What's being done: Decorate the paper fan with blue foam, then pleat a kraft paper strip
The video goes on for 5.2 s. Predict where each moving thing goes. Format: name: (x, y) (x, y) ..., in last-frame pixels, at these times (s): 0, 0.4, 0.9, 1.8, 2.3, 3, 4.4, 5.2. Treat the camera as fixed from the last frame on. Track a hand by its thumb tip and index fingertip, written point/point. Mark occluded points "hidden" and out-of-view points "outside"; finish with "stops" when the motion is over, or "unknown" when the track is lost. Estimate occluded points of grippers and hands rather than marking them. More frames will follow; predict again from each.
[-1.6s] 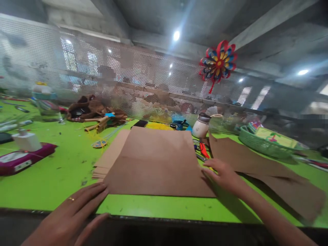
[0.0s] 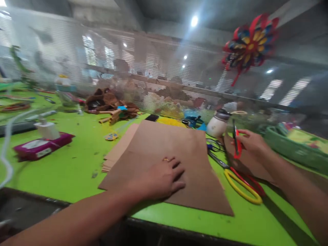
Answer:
orange and black utility knife: (250, 179) (272, 200) outside (290, 244) outside outside outside outside
large kraft paper sheet: (169, 163) (167, 154) (161, 158) (162, 158) (162, 158) (161, 160) (161, 159) (164, 164)
left hand: (186, 186)/(187, 172) (188, 170)/(189, 167) (188, 170)/(185, 175) (204, 206)/(210, 192) (204, 207)/(211, 193) (204, 206)/(210, 192) (204, 206)/(208, 190) unknown

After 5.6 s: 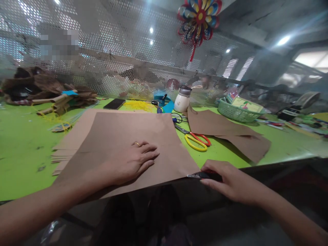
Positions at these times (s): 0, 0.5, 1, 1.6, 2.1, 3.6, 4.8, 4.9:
orange and black utility knife: (209, 176) (208, 177) (206, 178) (197, 180) (188, 183) (192, 183) (177, 190) (175, 192)
large kraft paper sheet: (132, 147) (132, 147) (132, 146) (132, 148) (132, 148) (137, 151) stops
left hand: (154, 162)/(161, 155) (154, 162)/(162, 155) (154, 164)/(162, 157) (155, 164)/(162, 156) (156, 164)/(162, 156) (166, 165)/(165, 161) (139, 167)/(148, 162) (139, 168)/(148, 162)
right hand: (204, 181)/(203, 178) (203, 182)/(204, 181) (201, 184)/(203, 183) (192, 186)/(194, 184) (184, 188)/(185, 186) (188, 190)/(188, 186) (174, 199)/(175, 195) (171, 199)/(172, 195)

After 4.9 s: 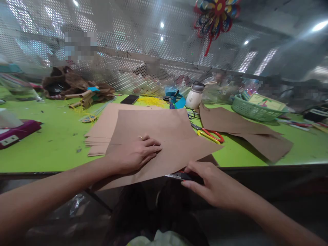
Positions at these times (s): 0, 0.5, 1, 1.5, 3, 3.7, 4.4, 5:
orange and black utility knife: (189, 178) (179, 180) (165, 185) (150, 189) (121, 206) (212, 131) stops
large kraft paper sheet: (155, 141) (156, 142) (156, 141) (156, 141) (156, 139) (152, 143) (150, 131) (150, 131)
kraft paper strip: hidden hidden hidden hidden (170, 163) (156, 164) (157, 128) (153, 146)
left hand: (157, 155)/(164, 151) (156, 155)/(163, 151) (156, 156)/(162, 153) (156, 157)/(162, 154) (155, 157)/(162, 153) (153, 161)/(156, 148) (139, 137)/(152, 136) (142, 154)/(143, 160)
right hand: (186, 184)/(186, 180) (181, 187)/(181, 185) (165, 192)/(166, 192) (151, 197)/(153, 197) (126, 214)/(130, 211) (208, 128)/(210, 129) (177, 132)/(171, 125) (195, 150)/(186, 149)

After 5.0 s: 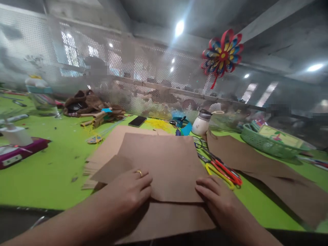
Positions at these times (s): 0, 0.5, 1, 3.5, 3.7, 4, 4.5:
kraft paper strip: (159, 182) (160, 180) (160, 178) (147, 183) (149, 176) (154, 178) (155, 171)
left hand: (146, 193)/(146, 202) (143, 193)/(149, 201) (129, 187)/(133, 192) unknown
right hand: (209, 193)/(198, 191) (196, 199)/(185, 196) (198, 196)/(193, 198) (198, 193)/(190, 192) (198, 192)/(191, 191) (200, 195)/(190, 192) (205, 173)/(197, 169)

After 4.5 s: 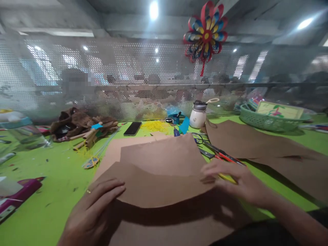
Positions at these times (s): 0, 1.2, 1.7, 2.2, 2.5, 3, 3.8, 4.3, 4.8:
large kraft paper sheet: (164, 165) hidden hidden (251, 142) stops
kraft paper strip: (159, 189) hidden hidden (159, 192) (164, 187) (162, 184) (161, 190) (167, 196) (170, 200)

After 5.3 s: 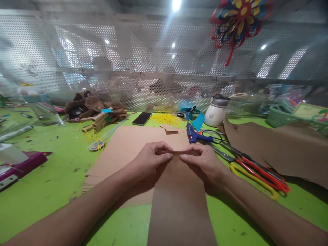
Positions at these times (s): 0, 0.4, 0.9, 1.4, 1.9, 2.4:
kraft paper strip: (179, 198) (180, 197) (182, 197) (181, 197) (184, 192) (183, 190)
left hand: (177, 157)/(174, 155) (177, 157)/(174, 155) (178, 158)/(178, 156) (178, 160)/(181, 154) (175, 154)/(180, 149) (172, 151)/(178, 144)
right hand: (180, 158)/(181, 155) (183, 160)/(182, 153) (186, 159)/(188, 153) (185, 158)/(185, 157) (188, 153)/(189, 147) (193, 148)/(194, 144)

